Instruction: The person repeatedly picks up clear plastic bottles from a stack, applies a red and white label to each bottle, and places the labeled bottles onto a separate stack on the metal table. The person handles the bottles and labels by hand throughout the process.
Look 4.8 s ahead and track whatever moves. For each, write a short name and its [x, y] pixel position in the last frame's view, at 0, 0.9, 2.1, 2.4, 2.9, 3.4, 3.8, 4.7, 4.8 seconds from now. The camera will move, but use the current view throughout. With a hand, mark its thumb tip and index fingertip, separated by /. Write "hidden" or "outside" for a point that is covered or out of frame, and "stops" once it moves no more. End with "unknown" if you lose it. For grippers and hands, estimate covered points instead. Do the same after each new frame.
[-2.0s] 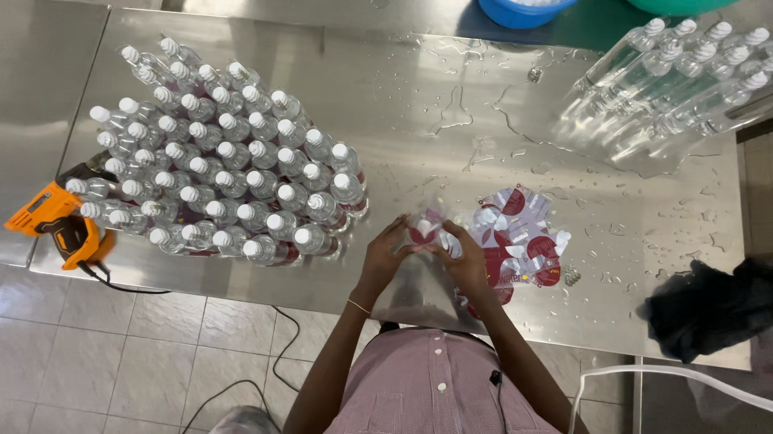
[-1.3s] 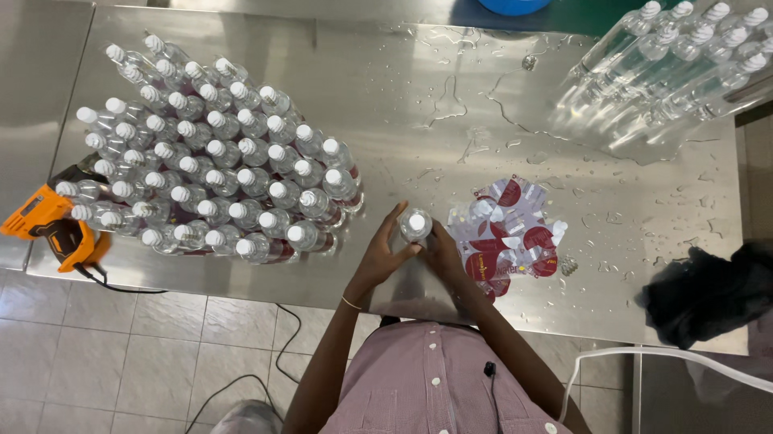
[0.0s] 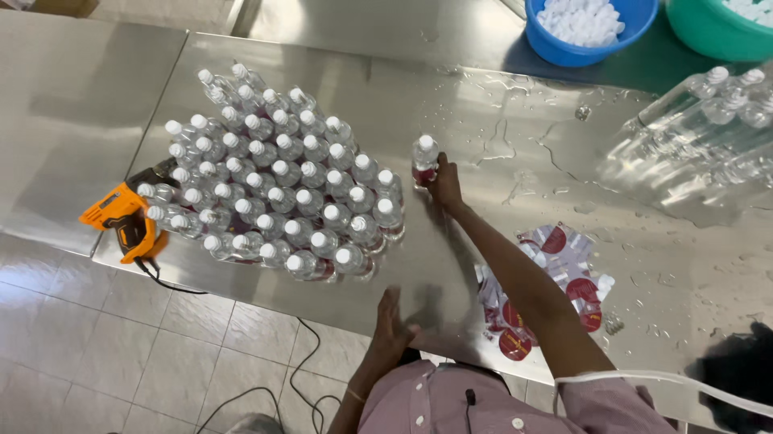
clear bottle with white cap: [425, 163] [371, 145] stops
clear bottle with white cap: [679, 100] [695, 99] [503, 249] [474, 276] [470, 271] stops
red and white sleeve label: [424, 176] [379, 158] stops
red and white sleeve label: hidden hidden hidden hidden [537, 286] [552, 277] [526, 269] [485, 228] [484, 233]
left hand: [417, 327]/[389, 288] [468, 341]/[455, 313] [473, 299]/[446, 264] [473, 295]/[446, 260] [448, 299]/[436, 275] [546, 319]/[557, 269] [529, 281]/[505, 241] [458, 263]/[450, 239] [456, 269]/[450, 240]
right hand: [417, 178]/[431, 156] [681, 96]/[738, 74] [482, 268]/[513, 221] [460, 295]/[490, 250] [528, 306]/[528, 283] [558, 311]/[542, 304] [544, 301]/[573, 283] [501, 250]/[505, 235] [500, 254]/[502, 238]

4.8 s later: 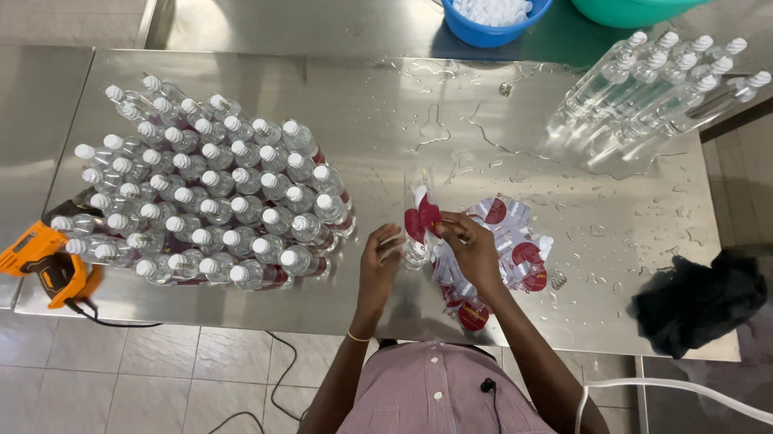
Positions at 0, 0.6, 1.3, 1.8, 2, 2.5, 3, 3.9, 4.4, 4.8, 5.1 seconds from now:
clear bottle with white cap: [415, 253] [418, 253] [415, 253] [415, 251] [413, 249] [367, 171] [329, 150] stops
clear bottle with white cap: hidden hidden hidden hidden hidden hidden [595, 88] [537, 130] [414, 255] stops
red and white sleeve label: [422, 212] [425, 252] [417, 262] [416, 260] [414, 258] [370, 183] [338, 164] stops
left hand: [400, 251]/[392, 224] [425, 261]/[411, 230] [418, 264]/[404, 240] [422, 257]/[412, 227] [419, 255]/[408, 226] [390, 294]/[365, 260] [414, 298]/[403, 267] [449, 300]/[435, 269] [418, 281]/[397, 249] [414, 275]/[393, 247] [401, 276]/[374, 250]
right hand: [439, 229]/[438, 214] [429, 260]/[435, 244] [412, 265]/[426, 243] [409, 266]/[421, 244] [412, 265]/[420, 243] [364, 190]/[374, 167] [410, 161]/[407, 137] [519, 136]/[546, 111] [405, 271]/[415, 235] [481, 254]/[490, 236] [505, 250]/[506, 240]

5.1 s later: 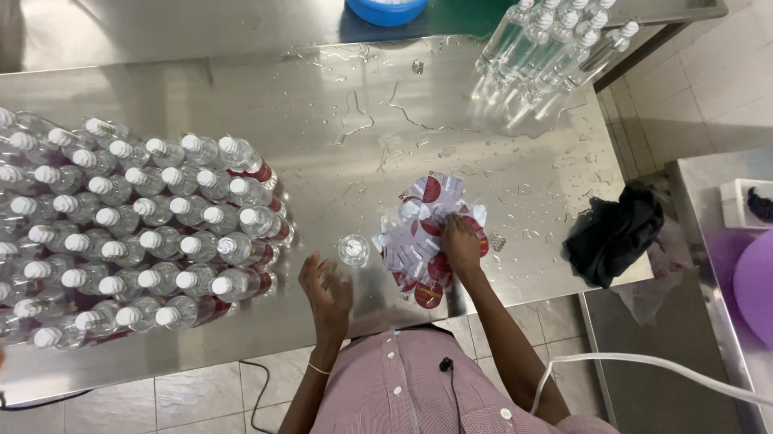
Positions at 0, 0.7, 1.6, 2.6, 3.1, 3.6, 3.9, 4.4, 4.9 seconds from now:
clear bottle with white cap: [354, 251] [354, 251] [354, 251] [354, 251] [357, 251] [357, 252] [356, 250] [355, 249] [335, 236]
red and white sleeve label: [463, 229] [434, 222] [344, 218] [352, 245] [358, 248] [360, 262] [360, 260] [356, 260] [341, 246]
left hand: [348, 277]/[316, 255] [439, 257]/[420, 231] [365, 227]/[340, 224] [338, 254]/[337, 235] [340, 266]/[338, 241] [343, 271]/[336, 238] [342, 259]/[338, 233] [338, 254]/[342, 232] [317, 237]/[319, 218]
right hand: [447, 226]/[446, 216] [462, 232]/[459, 219] [370, 238]/[373, 213] [372, 252]/[369, 237] [357, 267]/[369, 242] [348, 276]/[363, 236] [349, 272]/[361, 242] [347, 271]/[359, 244] [330, 260]/[337, 228]

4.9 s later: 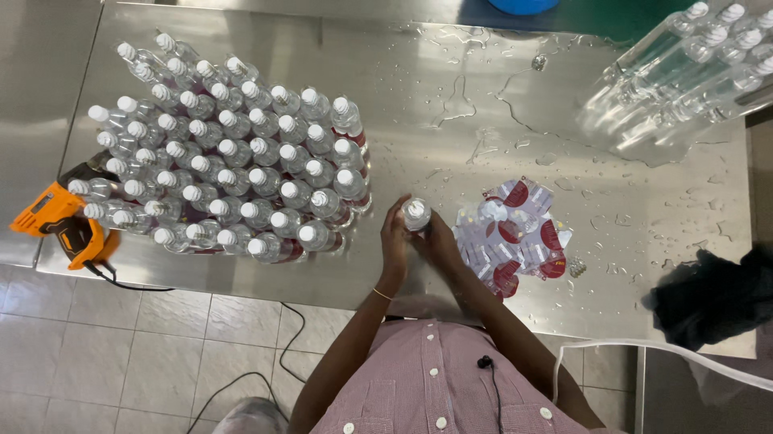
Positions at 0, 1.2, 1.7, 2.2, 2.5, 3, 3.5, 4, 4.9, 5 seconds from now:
clear bottle with white cap: [415, 216] [369, 140] stops
clear bottle with white cap: hidden hidden [677, 60] [646, 78] [483, 186] [422, 226] stops
red and white sleeve label: [417, 227] [372, 153] stops
red and white sleeve label: hidden hidden hidden hidden hidden hidden [518, 208] [510, 225] [429, 185] [430, 187]
left hand: [400, 212]/[406, 194] [398, 246]/[395, 235] [442, 255]/[442, 245] [434, 275]/[429, 263] [424, 265]/[413, 250] [422, 264]/[406, 244] [460, 285]/[464, 275] [497, 245]/[506, 208] [450, 205]/[423, 187] [447, 207]/[420, 179]
right hand: [402, 238]/[416, 209] [384, 167]/[393, 133] [662, 60]/[716, 51] [628, 78]/[676, 63] [470, 198]/[492, 165] [471, 242]/[471, 217] [533, 220]/[532, 207] [527, 242]/[510, 227] [445, 212]/[458, 192] [446, 206]/[455, 190]

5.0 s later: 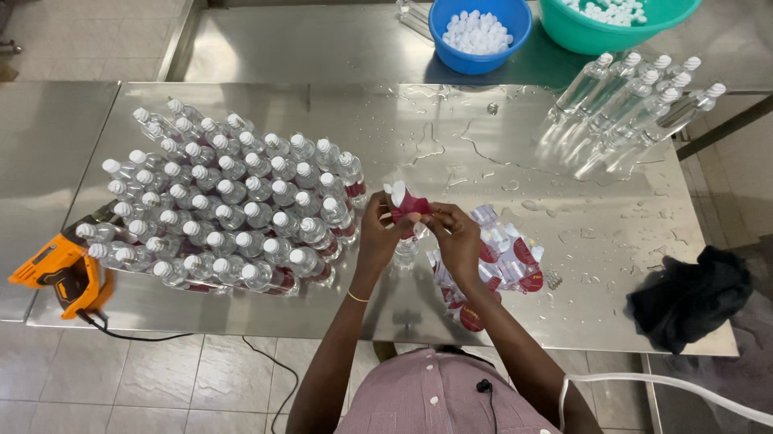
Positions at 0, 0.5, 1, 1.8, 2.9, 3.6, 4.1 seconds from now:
red and white sleeve label: [407, 203] [403, 200] [413, 204] [408, 212] [408, 242] [406, 262] [400, 259]
left hand: [422, 216]/[399, 197] [408, 219]/[388, 202] [406, 242]/[390, 219] [400, 232]/[384, 219] [404, 257]/[393, 240] [418, 256]/[388, 218] [401, 238]/[404, 223]
right hand: [423, 218]/[430, 204] [420, 212]/[422, 195] [424, 216]/[425, 199] [424, 217]/[425, 203] [415, 257]/[422, 235] [398, 269]/[408, 238] [396, 272]/[406, 243]

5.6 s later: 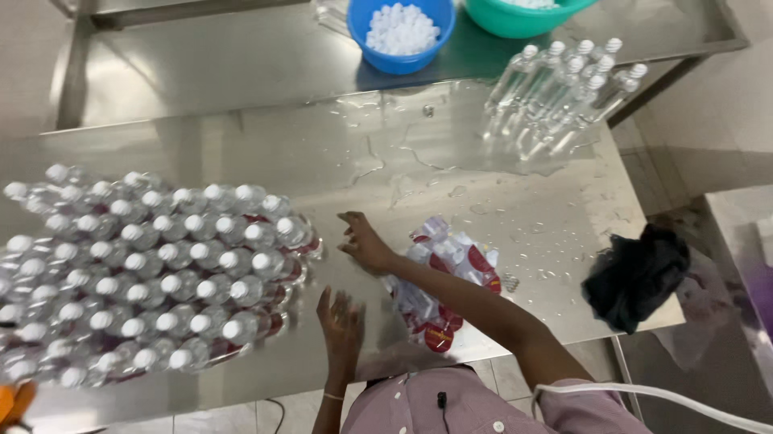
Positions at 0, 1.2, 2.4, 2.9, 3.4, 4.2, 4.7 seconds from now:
clear bottle with white cap: hidden [391, 260] [347, 305] stops
red and white sleeve label: hidden hidden [456, 263] [400, 280] [343, 266] [344, 272] [349, 295]
left hand: [355, 307]/[330, 289] [365, 318]/[343, 297] [415, 333]/[420, 310] [401, 290]/[390, 262] [364, 273]/[344, 273] [353, 302]/[324, 274] [355, 321]/[326, 280]
right hand: [338, 247]/[337, 215] [381, 282]/[388, 247] [460, 274]/[460, 257] [419, 297]/[418, 273] [360, 291]/[371, 263] [354, 278]/[358, 258] [369, 297]/[369, 286]

